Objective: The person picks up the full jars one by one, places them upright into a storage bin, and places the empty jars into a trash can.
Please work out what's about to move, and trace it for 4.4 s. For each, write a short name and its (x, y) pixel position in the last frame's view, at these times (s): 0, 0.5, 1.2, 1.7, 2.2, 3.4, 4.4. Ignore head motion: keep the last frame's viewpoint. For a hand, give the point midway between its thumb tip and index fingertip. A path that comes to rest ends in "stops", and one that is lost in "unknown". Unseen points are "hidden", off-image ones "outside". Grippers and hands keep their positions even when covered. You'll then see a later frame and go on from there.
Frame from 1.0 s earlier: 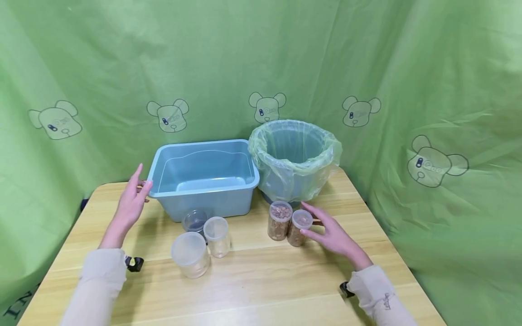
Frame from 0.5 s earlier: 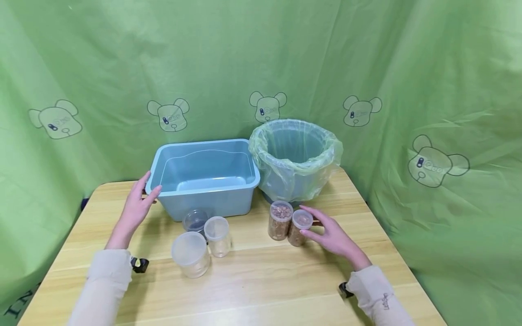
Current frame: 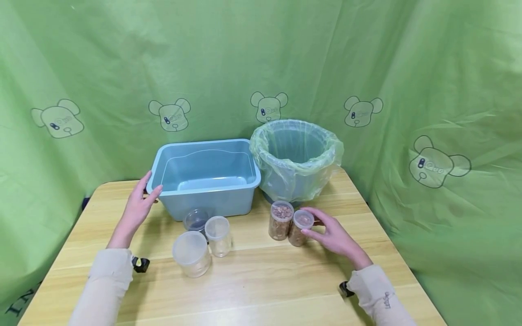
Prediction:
narrow jar filled with nuts: (300, 228) (305, 223) (300, 199) (269, 172) (233, 156) (216, 171) (218, 183)
right hand: (314, 218) (321, 212) (317, 187) (284, 158) (248, 144) (229, 161) (231, 182)

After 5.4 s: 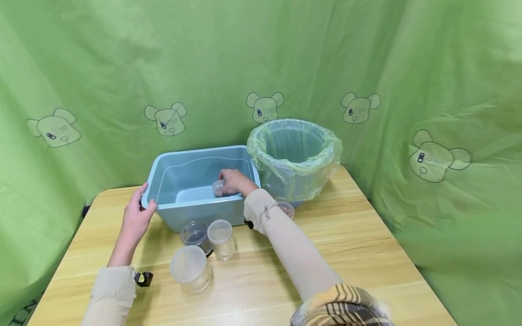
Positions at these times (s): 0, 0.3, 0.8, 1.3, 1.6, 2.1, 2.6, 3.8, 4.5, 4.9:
wider jar filled with nuts: (287, 211) (287, 211) (287, 211) (287, 211) (287, 211) (287, 211) (287, 211) (278, 221) (278, 221) (275, 214)
right hand: (233, 187) (231, 185) (228, 171) (259, 183) (281, 192) (292, 202) (291, 202) (291, 213) (291, 212) (291, 205)

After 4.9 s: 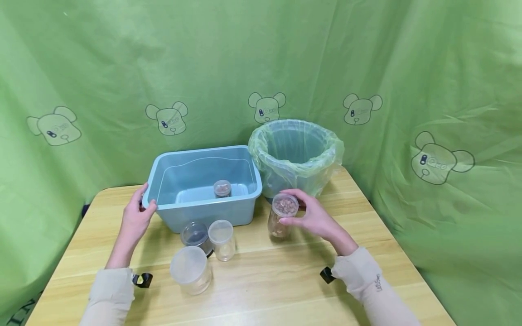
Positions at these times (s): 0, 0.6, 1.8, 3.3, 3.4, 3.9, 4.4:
wider jar filled with nuts: (282, 216) (274, 191) (213, 169) (203, 188) (203, 188) (202, 192) (201, 193)
right hand: (292, 206) (286, 181) (226, 158) (214, 188) (214, 188) stops

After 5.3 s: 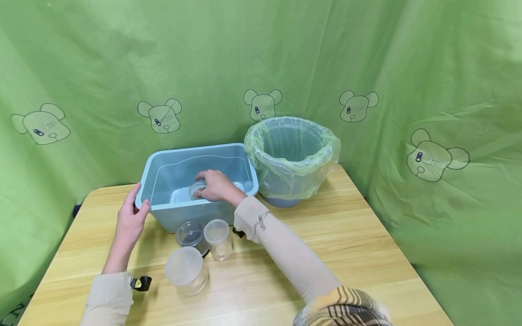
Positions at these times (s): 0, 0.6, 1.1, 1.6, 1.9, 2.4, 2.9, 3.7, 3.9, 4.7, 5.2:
wide empty clear jar: (186, 271) (186, 271) (186, 271) (186, 271) (186, 271) (186, 271) (187, 270) (182, 267) (180, 264) (185, 233) (205, 199)
left hand: (158, 189) (149, 198) (175, 244) (193, 261) (197, 262) (201, 265) (201, 266) (196, 264) (194, 262) (193, 232) (211, 198)
right hand: (208, 187) (234, 163) (293, 142) (311, 151) (310, 156) (310, 160) stops

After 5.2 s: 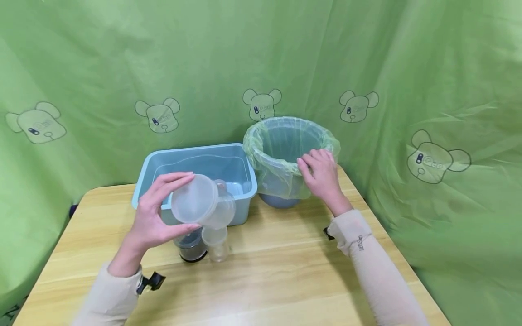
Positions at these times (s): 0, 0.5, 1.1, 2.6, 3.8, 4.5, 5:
wide empty clear jar: (203, 201) (232, 165) (254, 136) hidden hidden hidden hidden
left hand: (209, 200) (239, 163) (261, 132) (280, 140) (239, 195) (231, 228) (232, 232)

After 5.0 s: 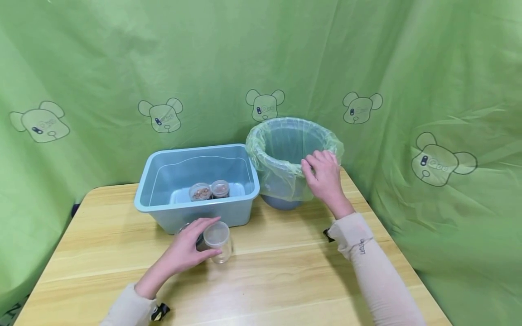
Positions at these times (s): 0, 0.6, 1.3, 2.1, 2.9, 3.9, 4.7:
tall narrow empty clear jar: (218, 242) (219, 242) (222, 238) (218, 229) (214, 181) (248, 143) (271, 143)
left hand: (234, 233) (235, 232) (236, 229) (231, 221) (218, 175) (248, 138) (277, 136)

